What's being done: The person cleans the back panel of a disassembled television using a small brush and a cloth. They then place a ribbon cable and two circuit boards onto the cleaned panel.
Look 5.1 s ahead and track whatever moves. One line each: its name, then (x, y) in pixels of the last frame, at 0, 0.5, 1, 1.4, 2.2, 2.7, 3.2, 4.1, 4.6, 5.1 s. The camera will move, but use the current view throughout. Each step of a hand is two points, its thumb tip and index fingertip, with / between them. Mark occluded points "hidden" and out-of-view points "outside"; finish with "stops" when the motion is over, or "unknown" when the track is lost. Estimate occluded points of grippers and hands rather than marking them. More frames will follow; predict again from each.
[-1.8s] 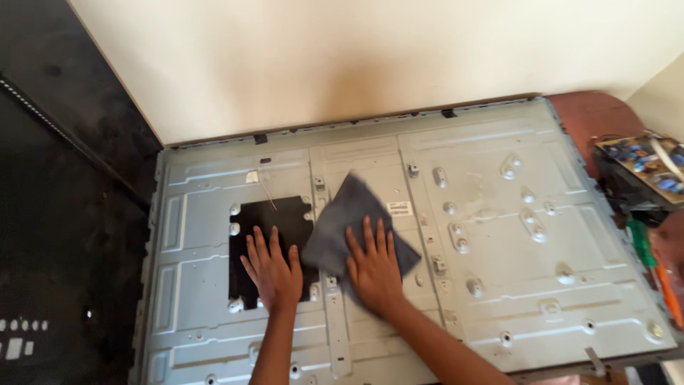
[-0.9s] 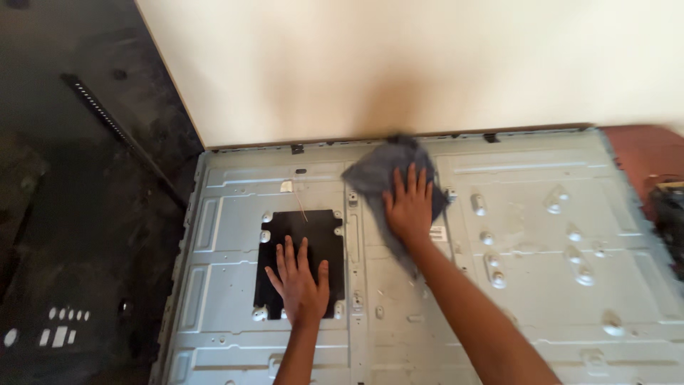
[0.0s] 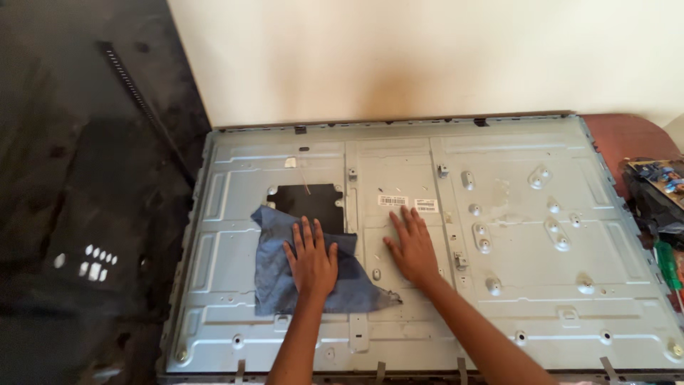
blue-grey cloth: (308, 267) (305, 216) (291, 255) (305, 267) (287, 222) (296, 236) (360, 238) (404, 172) (365, 144) (416, 136)
left hand: (334, 243)/(315, 220) (325, 194)/(316, 171) (307, 250)/(292, 225) (323, 253)/(310, 228) (302, 211)/(295, 187) (322, 225)/(310, 201) (362, 209)/(359, 193) (389, 267)/(377, 237) (382, 264)/(373, 235) (379, 261)/(371, 233)
right hand: (383, 234)/(390, 208) (381, 237)/(390, 209) (380, 238)/(389, 210) (380, 239)/(390, 211) (382, 238)/(392, 210) (383, 239)/(393, 211) (360, 263)/(368, 223) (385, 173)/(398, 152) (354, 145)/(351, 131) (405, 140)/(402, 123)

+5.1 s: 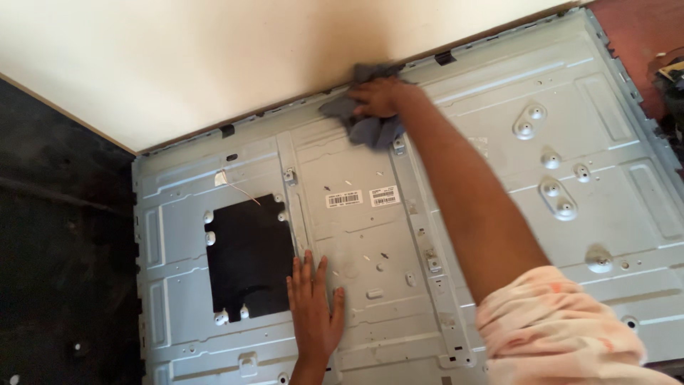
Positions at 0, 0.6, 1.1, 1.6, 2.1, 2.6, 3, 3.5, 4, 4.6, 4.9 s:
blue-grey cloth: (369, 105) (505, 90) (454, 143) (467, 213) (457, 178) (517, 241) (496, 217) (507, 214) (511, 208) (533, 87) (557, 107)
right hand: (356, 114)/(350, 91) (482, 81)/(511, 59) (440, 151)/(441, 123) (456, 231)/(454, 196) (434, 176)/(443, 146) (520, 260)/(498, 225) (459, 226)/(473, 193) (475, 227)/(488, 188) (484, 198)/(527, 174) (511, 80)/(529, 58) (544, 93)/(569, 69)

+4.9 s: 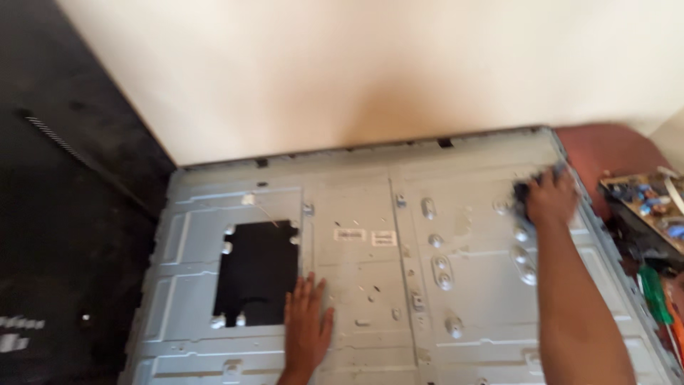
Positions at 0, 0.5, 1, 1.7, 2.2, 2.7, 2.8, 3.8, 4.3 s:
blue-grey cloth: (541, 192) (581, 301) (464, 326) (496, 305) (440, 380) (363, 237) (342, 239) (477, 373) (472, 247)
right hand: (530, 180)/(551, 165) (562, 281)/(590, 258) (455, 327)/(474, 296) (478, 311)/(488, 275) (434, 383)/(437, 349) (345, 240)/(361, 215) (328, 241)/(338, 215) outside/(465, 351) (454, 236)/(479, 218)

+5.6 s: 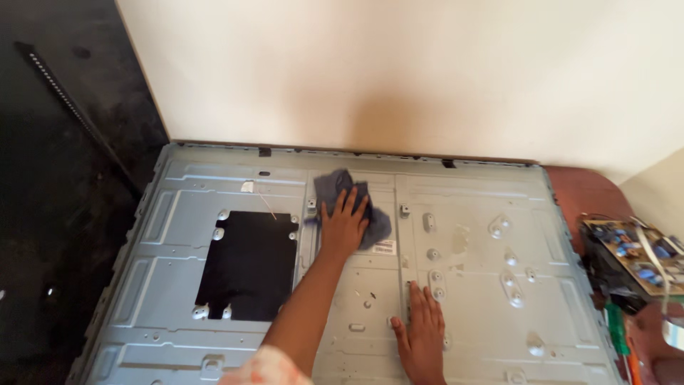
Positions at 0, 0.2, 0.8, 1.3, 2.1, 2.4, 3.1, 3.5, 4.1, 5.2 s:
blue-grey cloth: (346, 211) (337, 185) (203, 196) (178, 207) (130, 349) outside (341, 352) outside (299, 366) (361, 303)
left hand: (365, 223)/(364, 198) (352, 187)/(350, 176) (229, 206)/(232, 187) (211, 205)/(194, 185) (172, 348)/(151, 326) (170, 383)/(143, 364) outside/(366, 350) (211, 364)/(225, 344) (273, 344)/(267, 321) (313, 340)/(302, 309)
right hand: (394, 316)/(415, 285) (394, 313)/(415, 284) (400, 308)/(415, 276) (398, 299)/(414, 265) (401, 330)/(416, 299) (400, 333)/(414, 301) (370, 346)/(381, 312) outside/(256, 370) outside/(301, 340) (343, 321)/(351, 284)

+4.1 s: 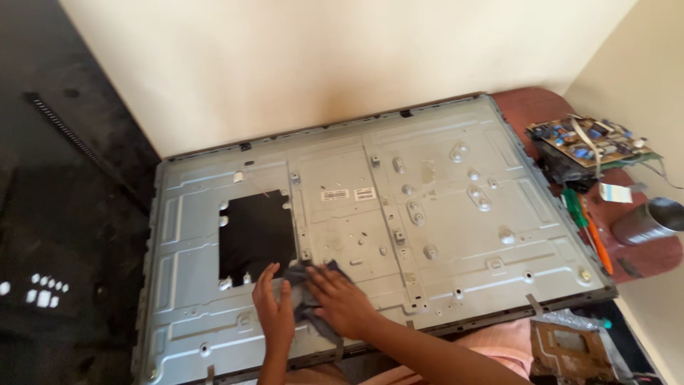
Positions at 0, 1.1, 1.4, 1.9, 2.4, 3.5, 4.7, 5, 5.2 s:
blue-grey cloth: (314, 296) (354, 239) (405, 291) (426, 221) (396, 149) (528, 226) (441, 170) (438, 150) (436, 157)
left hand: (288, 281)/(280, 268) (321, 273)/(306, 251) (320, 272)/(305, 252) (319, 273)/(304, 252) (322, 276)/(305, 255) (319, 272)/(303, 252) stops
right hand: (314, 310)/(312, 277) (343, 256)/(342, 226) (398, 304)/(398, 268) (412, 227)/(419, 201) (383, 150)/(383, 133) (508, 224)/(523, 202) (418, 171)/(430, 148) (416, 148)/(431, 130) (416, 154)/(427, 135)

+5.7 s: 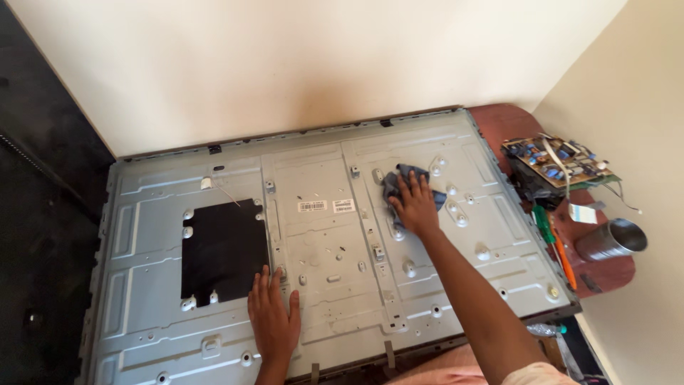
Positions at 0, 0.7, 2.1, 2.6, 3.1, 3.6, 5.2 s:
blue-grey cloth: (410, 195) (401, 224) (410, 260) (410, 241) (398, 224) (446, 281) (470, 132)
right hand: (391, 199)/(400, 175) (386, 235)/(386, 211) (399, 268)/(392, 244) (392, 238)/(397, 215) (385, 224)/(386, 201) (440, 288)/(437, 264) (454, 119)/(467, 114)

